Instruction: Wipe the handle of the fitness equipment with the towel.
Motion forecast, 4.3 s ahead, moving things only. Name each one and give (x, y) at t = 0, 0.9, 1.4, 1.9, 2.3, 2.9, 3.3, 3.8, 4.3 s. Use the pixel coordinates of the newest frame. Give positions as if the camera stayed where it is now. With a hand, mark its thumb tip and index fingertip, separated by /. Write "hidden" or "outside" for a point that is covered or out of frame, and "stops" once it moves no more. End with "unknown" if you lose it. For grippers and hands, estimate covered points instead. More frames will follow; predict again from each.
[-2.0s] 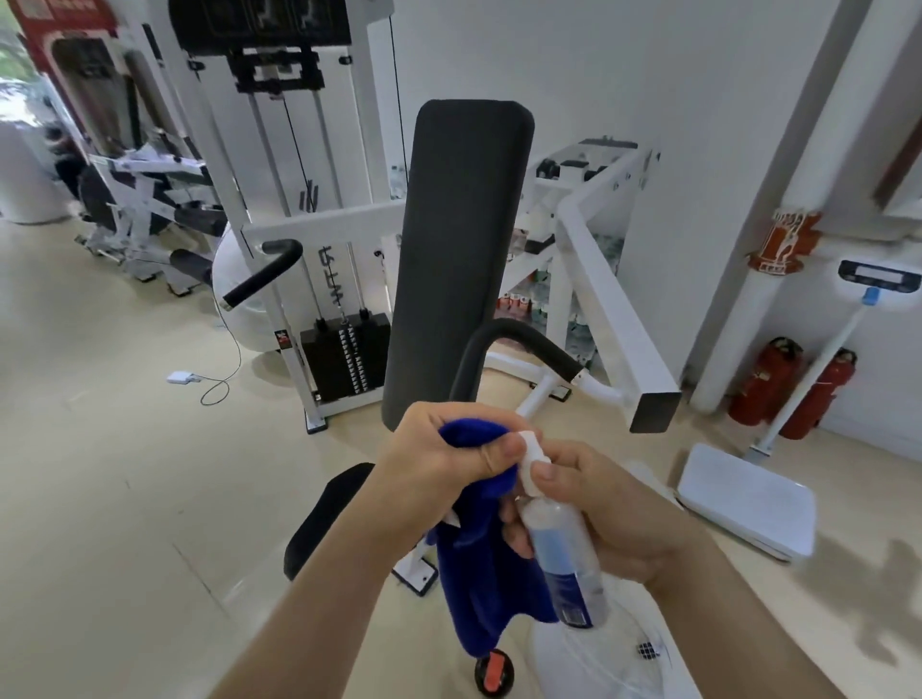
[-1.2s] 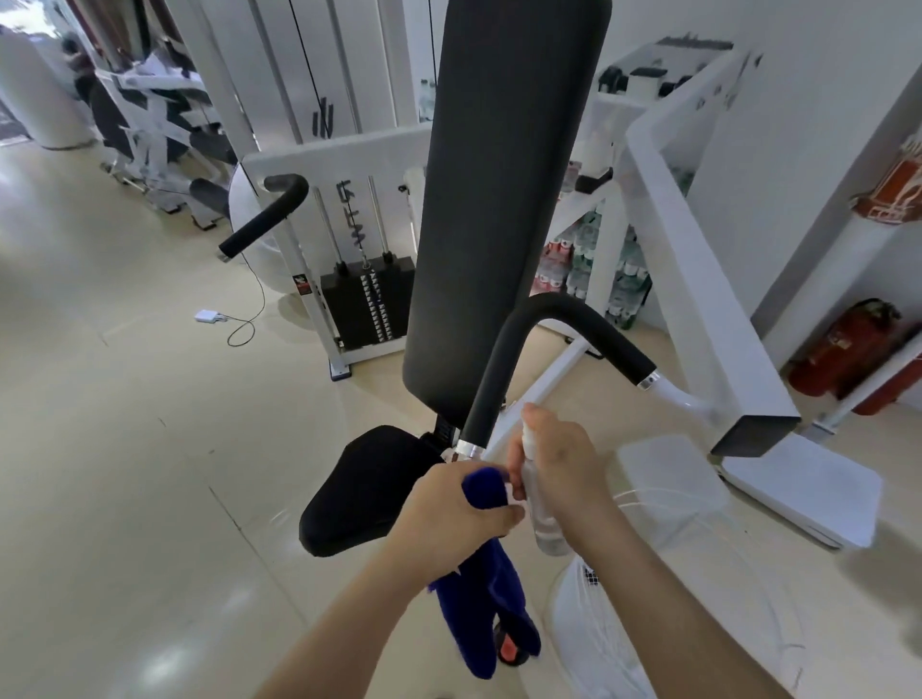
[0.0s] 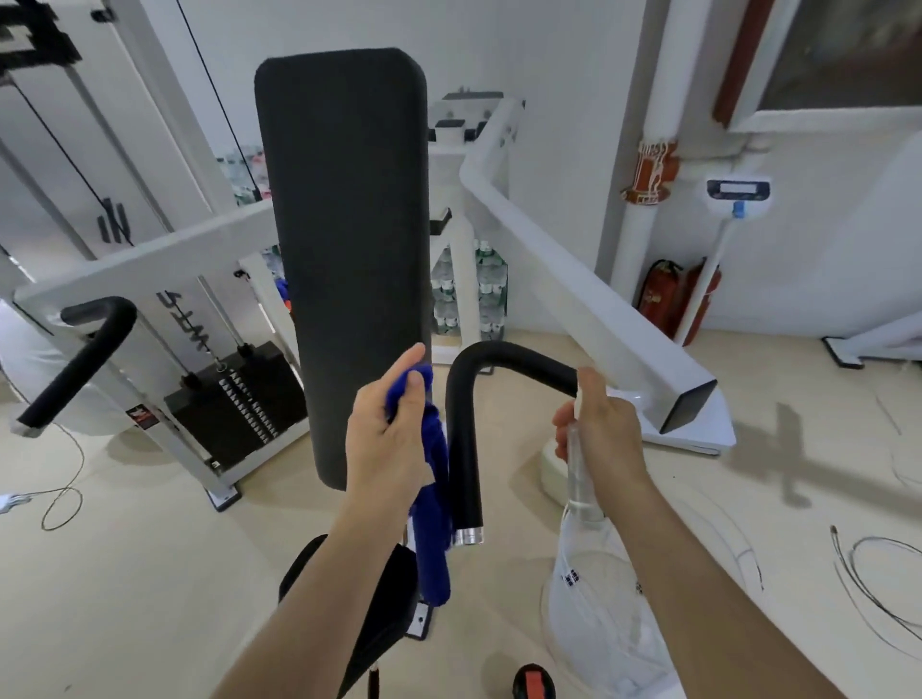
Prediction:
small clear spray bottle: (578, 461) (640, 447) (629, 387) (586, 444) (537, 498) (606, 439) (637, 359) (508, 521) (521, 361)
blue towel: (428, 490) (581, 411) (551, 408) (490, 410) (466, 566) (494, 469) (472, 433) (466, 457) (493, 392)
left hand: (415, 372)/(423, 341) (566, 429)/(583, 354) (564, 398)/(561, 386) (492, 395)/(486, 389) (474, 515)/(471, 527) (473, 474)/(434, 391) (415, 398)/(406, 375) (475, 470)/(473, 443) (485, 348)/(495, 329)
right hand: (582, 372)/(556, 421) (592, 397)/(610, 419) (590, 378)/(604, 385) (557, 361)/(551, 405) (483, 442)/(489, 441) (617, 383)/(618, 382) (609, 346)/(607, 347) (478, 458)/(481, 466) (502, 357)/(500, 378)

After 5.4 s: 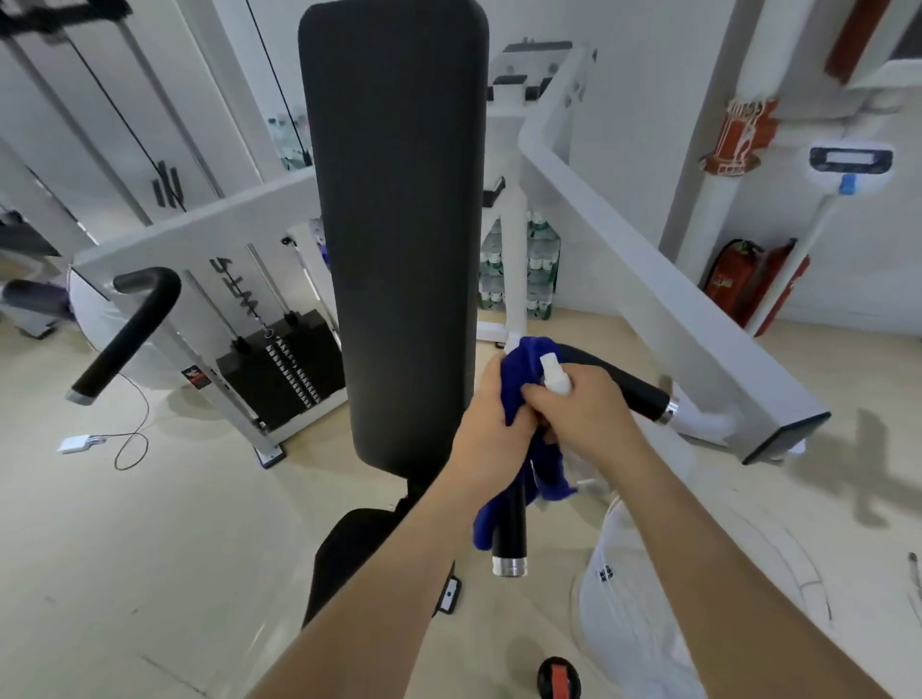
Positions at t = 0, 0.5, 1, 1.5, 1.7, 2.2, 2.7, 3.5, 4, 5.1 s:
small clear spray bottle: (562, 389) (533, 471) (378, 391) (216, 382) (139, 406) (72, 418) (110, 376) (114, 343) (116, 324) (48, 274)
blue towel: (530, 425) (472, 482) (338, 469) (138, 437) (57, 448) (3, 455) (39, 394) (50, 327) (27, 300) (33, 277)
left hand: (529, 401)/(524, 352) (487, 463)/(486, 417) (361, 404)/(358, 416) (156, 372)/(149, 349) (82, 367)/(96, 374) (34, 381)/(47, 377) (54, 342)/(53, 326) (53, 284)/(43, 273) (39, 263)/(35, 249) (39, 286)/(44, 278)
right hand: (527, 389)/(531, 403) (492, 418)/(494, 426) (354, 330)/(354, 346) (188, 310)/(192, 364) (117, 340)/(118, 388) (81, 350)/(73, 392) (127, 317)/(101, 356) (80, 258)/(89, 290) (112, 245)/(131, 285) (62, 228)/(46, 241)

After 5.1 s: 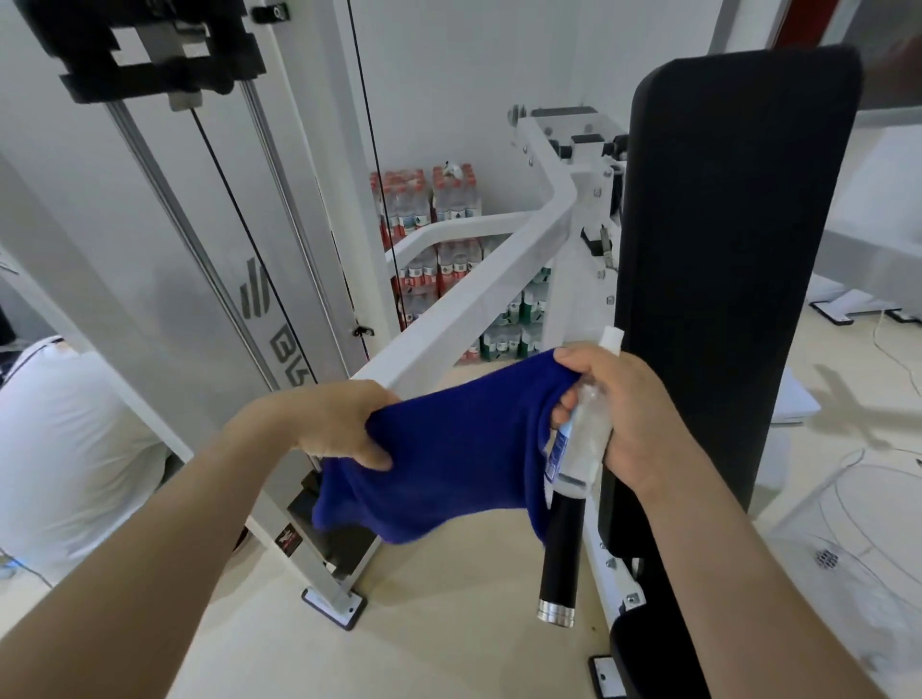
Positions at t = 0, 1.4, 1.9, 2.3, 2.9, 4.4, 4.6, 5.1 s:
small clear spray bottle: (582, 432) (621, 415) (627, 500) (627, 599) (644, 490) (670, 365) (705, 371) (658, 450)
blue towel: (454, 450) (559, 418) (543, 453) (559, 507) (572, 512) (541, 410) (539, 385) (543, 429)
left hand: (394, 466)/(412, 450) (539, 422)/(559, 380) (578, 374)/(552, 406) (597, 450)/(603, 414) (591, 442)/(564, 450) (501, 322)/(517, 327) (515, 287)/(525, 304) (510, 434)/(519, 381)
right hand: (547, 357)/(566, 382) (564, 370)/(551, 335) (549, 429)/(572, 450) (555, 519)/(565, 538) (576, 417)/(585, 431) (588, 314)/(592, 326) (607, 358)/(609, 344) (580, 410)/(581, 393)

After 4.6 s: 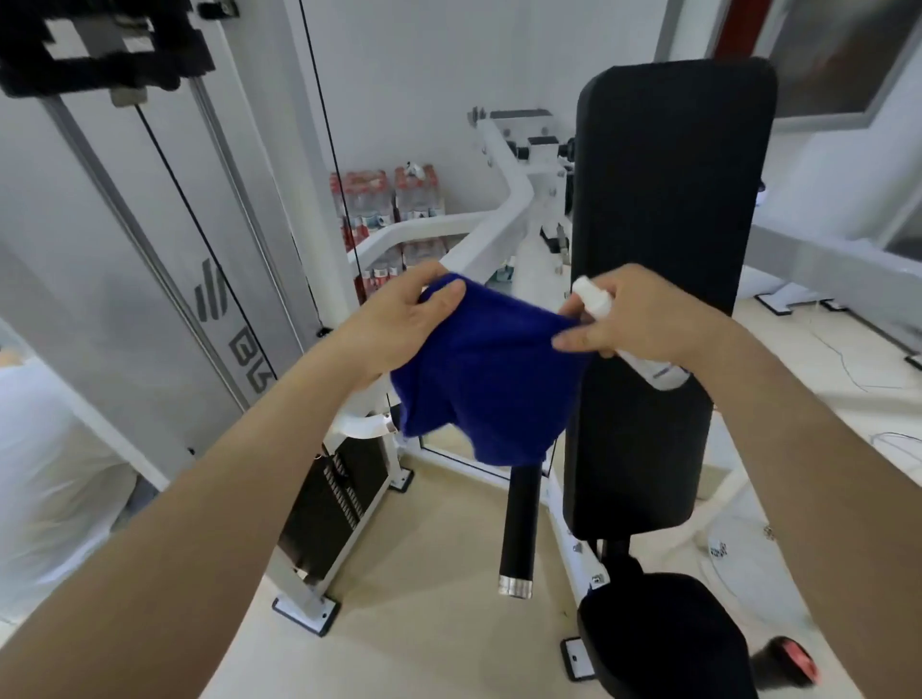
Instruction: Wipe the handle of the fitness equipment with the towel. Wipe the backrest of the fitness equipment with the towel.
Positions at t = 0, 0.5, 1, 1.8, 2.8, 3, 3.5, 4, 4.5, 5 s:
small clear spray bottle: (641, 353) (606, 430) (493, 351) (477, 340) (602, 443) (629, 447) (735, 339) (704, 236) (666, 179) (697, 169)
blue towel: (493, 372) (501, 416) (455, 414) (457, 449) (514, 414) (552, 441) (686, 476) (669, 339) (621, 196) (648, 75)
left hand: (466, 279)/(476, 295) (471, 423)/(479, 372) (440, 419)/(459, 378) (476, 400)/(455, 384) (563, 419)/(566, 430) (567, 407)/(564, 439) (746, 391)/(704, 373) (713, 287)/(696, 281) (607, 152)/(602, 146) (615, 62)/(602, 2)
right hand: (555, 344)/(556, 331) (535, 396)/(536, 381) (495, 360)/(486, 362) (458, 376)/(473, 364) (541, 376)/(531, 404) (581, 366)/(564, 415) (732, 266)/(723, 317) (696, 165)/(689, 214) (660, 105)/(651, 147) (697, 98)/(681, 138)

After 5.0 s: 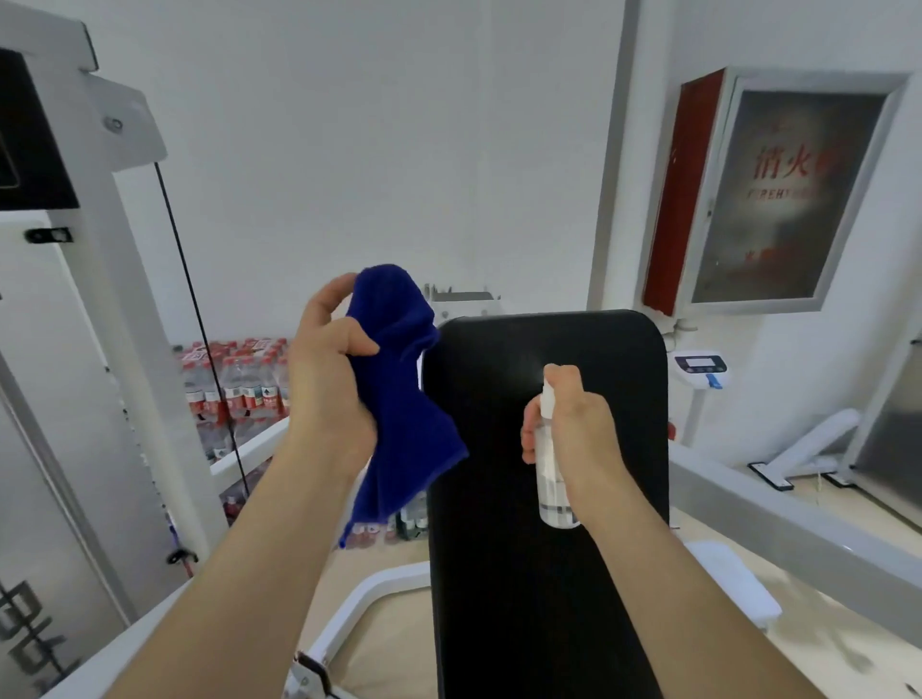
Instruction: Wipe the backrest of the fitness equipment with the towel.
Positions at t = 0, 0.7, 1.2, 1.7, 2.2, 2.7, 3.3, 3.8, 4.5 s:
small clear spray bottle: (553, 464) (610, 466) (612, 454) (673, 457) (710, 501) (739, 532) (594, 447) (594, 482) (655, 438)
blue towel: (398, 396) (513, 379) (498, 414) (596, 380) (608, 399) (609, 370) (530, 392) (498, 423) (474, 443)
left hand: (379, 358)/(375, 277) (587, 318)/(551, 313) (508, 346)/(489, 305) (674, 319)/(649, 321) (640, 423)/(658, 369) (634, 330)/(606, 310) (483, 343)/(469, 307) (395, 406)/(394, 413) (359, 413)/(360, 381)
right hand: (546, 367)/(526, 420) (616, 371)/(588, 424) (625, 364)/(597, 415) (690, 378)/(666, 413) (725, 412)/(697, 457) (734, 436)/(719, 491) (568, 359)/(551, 381) (554, 395)/(555, 409) (597, 388)/(592, 378)

